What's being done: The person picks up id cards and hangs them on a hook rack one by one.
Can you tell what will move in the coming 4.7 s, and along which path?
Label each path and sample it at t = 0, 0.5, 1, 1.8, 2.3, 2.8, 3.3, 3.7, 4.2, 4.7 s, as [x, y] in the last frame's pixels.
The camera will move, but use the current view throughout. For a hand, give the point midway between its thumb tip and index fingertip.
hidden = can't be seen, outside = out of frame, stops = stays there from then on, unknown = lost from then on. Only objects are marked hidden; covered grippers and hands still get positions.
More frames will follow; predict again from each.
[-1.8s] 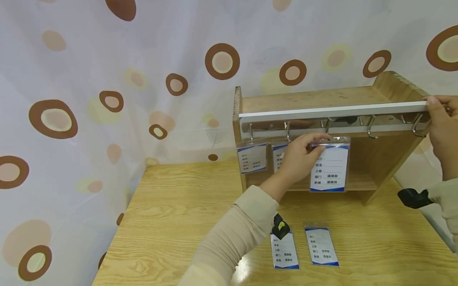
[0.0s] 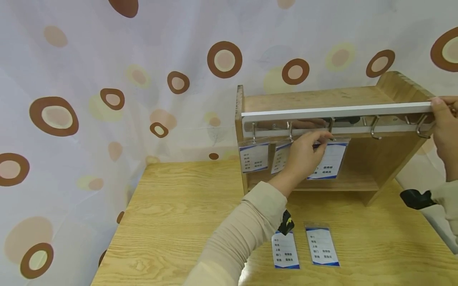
left hand: [331, 141] [326, 142] [313, 157] [298, 189] [287, 205] [280, 219] [280, 223] [282, 227] stops

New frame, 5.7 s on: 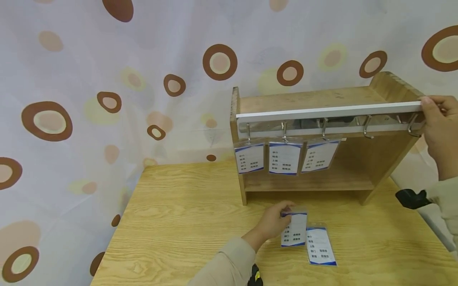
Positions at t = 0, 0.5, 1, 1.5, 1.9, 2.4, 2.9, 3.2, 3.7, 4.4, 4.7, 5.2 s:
blue and white ID card in clear sleeve: [294, 228] [311, 214] [324, 194] [341, 178] [353, 168] [365, 164] [370, 165] [371, 166] [362, 159] stops
left hand: [297, 208] [311, 192] [324, 171] [342, 156] [356, 145] [367, 141] [369, 138] [369, 138] [363, 137] [361, 140] [358, 143] [335, 150]

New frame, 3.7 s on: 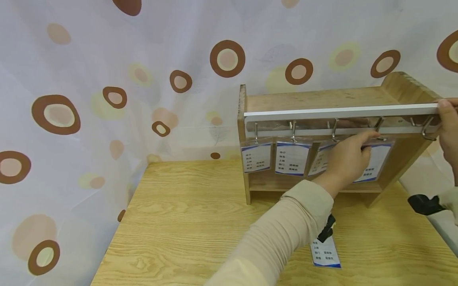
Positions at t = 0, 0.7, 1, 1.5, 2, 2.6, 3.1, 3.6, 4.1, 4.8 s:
left hand: [374, 139] [372, 142] [369, 145] [345, 152] [307, 139] [271, 123] [262, 119] stops

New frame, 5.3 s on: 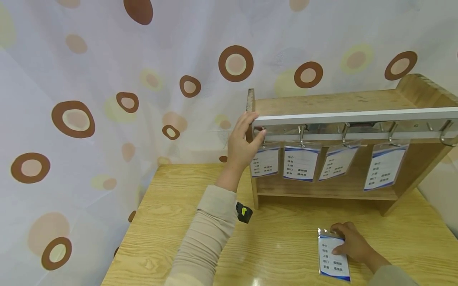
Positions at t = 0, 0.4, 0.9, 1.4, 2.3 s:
blue and white ID card in clear sleeve: [333, 256] [335, 249] [340, 242] [342, 232] [370, 215]
right hand: [331, 236] [336, 227] [344, 219] [349, 211] [380, 197]

